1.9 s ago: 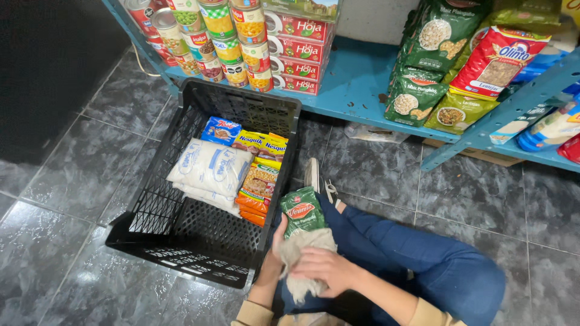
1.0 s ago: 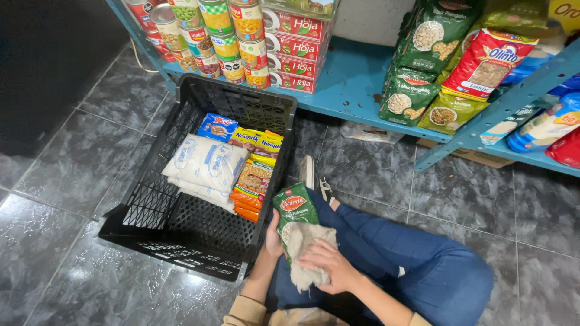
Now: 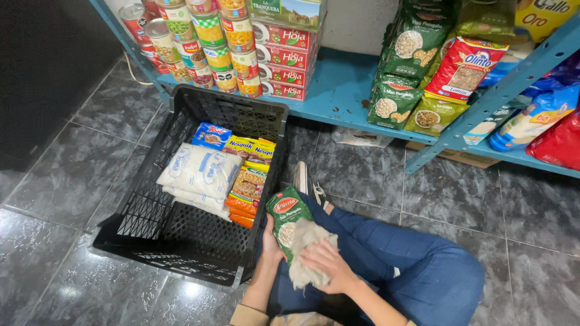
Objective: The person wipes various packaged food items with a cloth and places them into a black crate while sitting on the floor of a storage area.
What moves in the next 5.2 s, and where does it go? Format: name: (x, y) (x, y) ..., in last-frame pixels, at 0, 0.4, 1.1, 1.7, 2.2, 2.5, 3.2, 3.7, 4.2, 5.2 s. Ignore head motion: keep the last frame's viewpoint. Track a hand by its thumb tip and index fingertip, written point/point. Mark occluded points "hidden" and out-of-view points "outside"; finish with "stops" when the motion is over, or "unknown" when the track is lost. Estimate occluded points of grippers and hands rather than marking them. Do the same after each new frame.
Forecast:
green popcorn bag: (293, 223) (313, 232) (332, 205) (319, 203) (300, 201) (305, 200) (297, 206) (305, 201) (311, 202) (312, 203)
beige cleaning cloth: (310, 252) (347, 252) (358, 252) (309, 239) (303, 230) (285, 247) (315, 243) (324, 273) (324, 266) (324, 265)
left hand: (270, 216)/(292, 210) (290, 221)/(313, 218) (349, 245)/(352, 215) (277, 216)/(305, 194) (270, 223)/(296, 203) (269, 229)/(294, 206) (271, 223)/(293, 208) (279, 231)/(277, 221) (301, 226)/(333, 236) (303, 227)/(321, 232)
right hand: (311, 286)/(300, 262) (336, 257)/(325, 244) (341, 252)/(348, 236) (309, 281)/(296, 236) (308, 268)/(288, 233) (297, 281)/(273, 245) (309, 269)/(309, 236) (320, 282)/(320, 256) (321, 277)/(328, 243) (327, 275)/(332, 239)

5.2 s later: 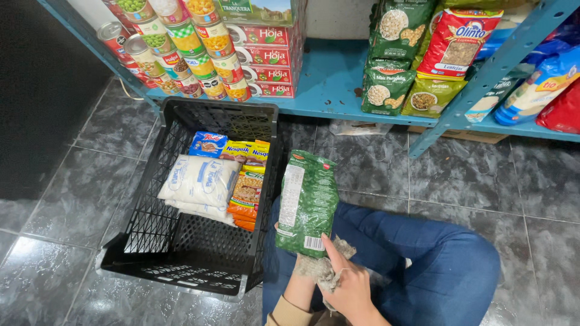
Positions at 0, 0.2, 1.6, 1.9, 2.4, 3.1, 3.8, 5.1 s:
green popcorn bag: (307, 204) (308, 203) (301, 210) (309, 223) (286, 215) (353, 225) (323, 201) (301, 216)
beige cleaning cloth: (324, 266) (324, 266) (339, 166) (259, 152) (272, 170) stops
left hand: (300, 229)/(319, 232) (281, 226)/(319, 215) (280, 230)/(296, 199) (275, 245)/(312, 192) (263, 243)/(287, 190) (329, 208)/(320, 188) (313, 203)/(310, 200) (286, 218)/(281, 206)
right hand: (325, 278)/(325, 241) (324, 280)/(326, 241) (334, 173)/(331, 169) (271, 177)/(233, 175) (301, 178)/(303, 148) (373, 226)/(355, 221) (334, 211)/(331, 205) (313, 213)/(317, 194)

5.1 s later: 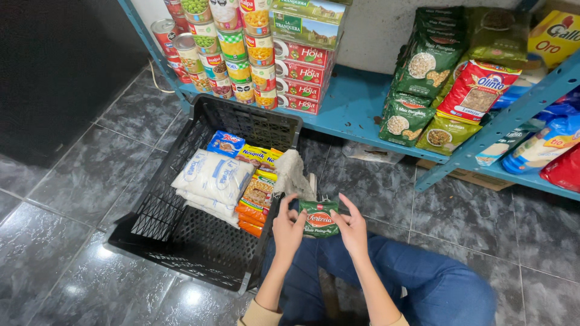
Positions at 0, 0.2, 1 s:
left hand: (305, 219)/(301, 207) (302, 220)/(308, 215) (322, 232)/(315, 208)
right hand: (330, 218)/(335, 202) (330, 219)/(326, 210) (316, 238)/(327, 211)

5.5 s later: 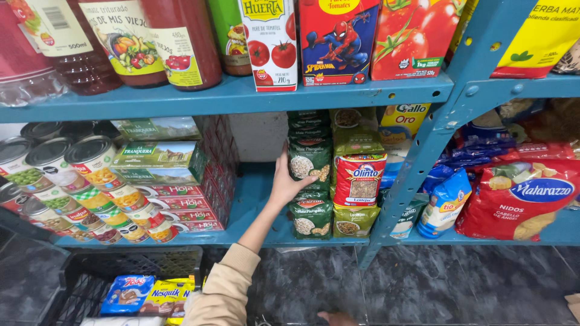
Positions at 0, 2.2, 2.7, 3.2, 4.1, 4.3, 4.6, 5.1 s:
green popcorn bag: (310, 161) (312, 121) (312, 123) (302, 113) stops
left hand: (317, 180)/(287, 146) (307, 101)/(288, 82) (314, 107)/(298, 88) (295, 163)/(275, 145) outside outside outside outside

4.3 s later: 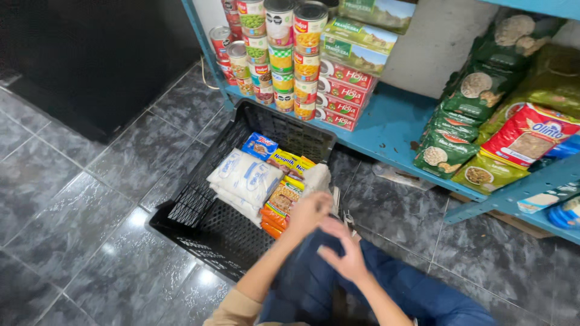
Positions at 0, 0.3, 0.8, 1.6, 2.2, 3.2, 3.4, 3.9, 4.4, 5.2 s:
beige cleaning cloth: (318, 184) (318, 184) (311, 187) (358, 208) (374, 244) (373, 268) (367, 278) (376, 286) (389, 251) (353, 274)
orange Elio popcorn bag: (282, 203) (282, 203) (277, 203) (284, 195) (343, 215) (357, 231) (357, 242) (361, 248) (348, 240) (352, 239)
left hand: (329, 210)/(332, 205) (277, 213)/(259, 217) (285, 213)/(274, 213) (284, 214)/(275, 201) (327, 245)/(335, 226) (326, 260)/(342, 239) (311, 236)/(337, 245) (328, 235)/(349, 223) (313, 226)/(350, 226) (319, 226)/(364, 230)
right hand: (321, 253)/(323, 233) (317, 195)/(337, 188) (298, 183)/(319, 182) (358, 215)/(373, 199) (326, 278)/(311, 267) (374, 227)/(360, 225) (374, 237)/(370, 226) (379, 245)/(369, 231) (413, 248)/(423, 226) (329, 315)/(317, 299)

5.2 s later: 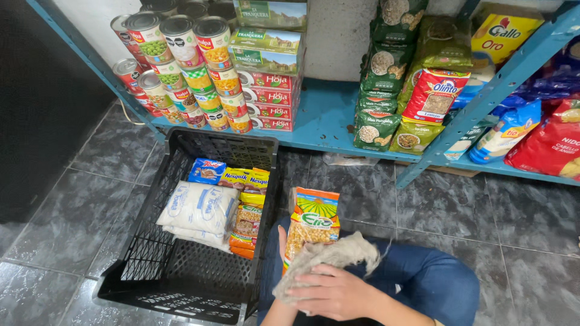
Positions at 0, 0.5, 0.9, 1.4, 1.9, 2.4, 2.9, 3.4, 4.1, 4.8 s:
beige cleaning cloth: (324, 264) (307, 208) (330, 260) (326, 276) (345, 250) (380, 242) (339, 268) (313, 241) (315, 283) (331, 296)
orange Elio popcorn bag: (312, 234) (297, 242) (297, 229) (333, 220) (336, 221) (316, 233) (314, 227) (301, 239) (286, 232) (301, 248)
left hand: (279, 231)/(323, 220) (268, 234)/(298, 216) (263, 230)/(295, 210) (316, 233)/(314, 202) (309, 235)/(322, 202) (276, 230)/(318, 221) (276, 229)/(323, 219) (264, 240)/(305, 222) (248, 241)/(276, 215) (269, 247)/(302, 229)
right hand: (309, 316)/(293, 305) (304, 224)/(294, 203) (329, 246)/(319, 234) (333, 253)/(345, 231) (338, 282)/(338, 256) (404, 251)/(410, 228) (312, 314)/(299, 314) (301, 268)/(283, 261) (321, 315)/(311, 296) (311, 307)/(310, 255)

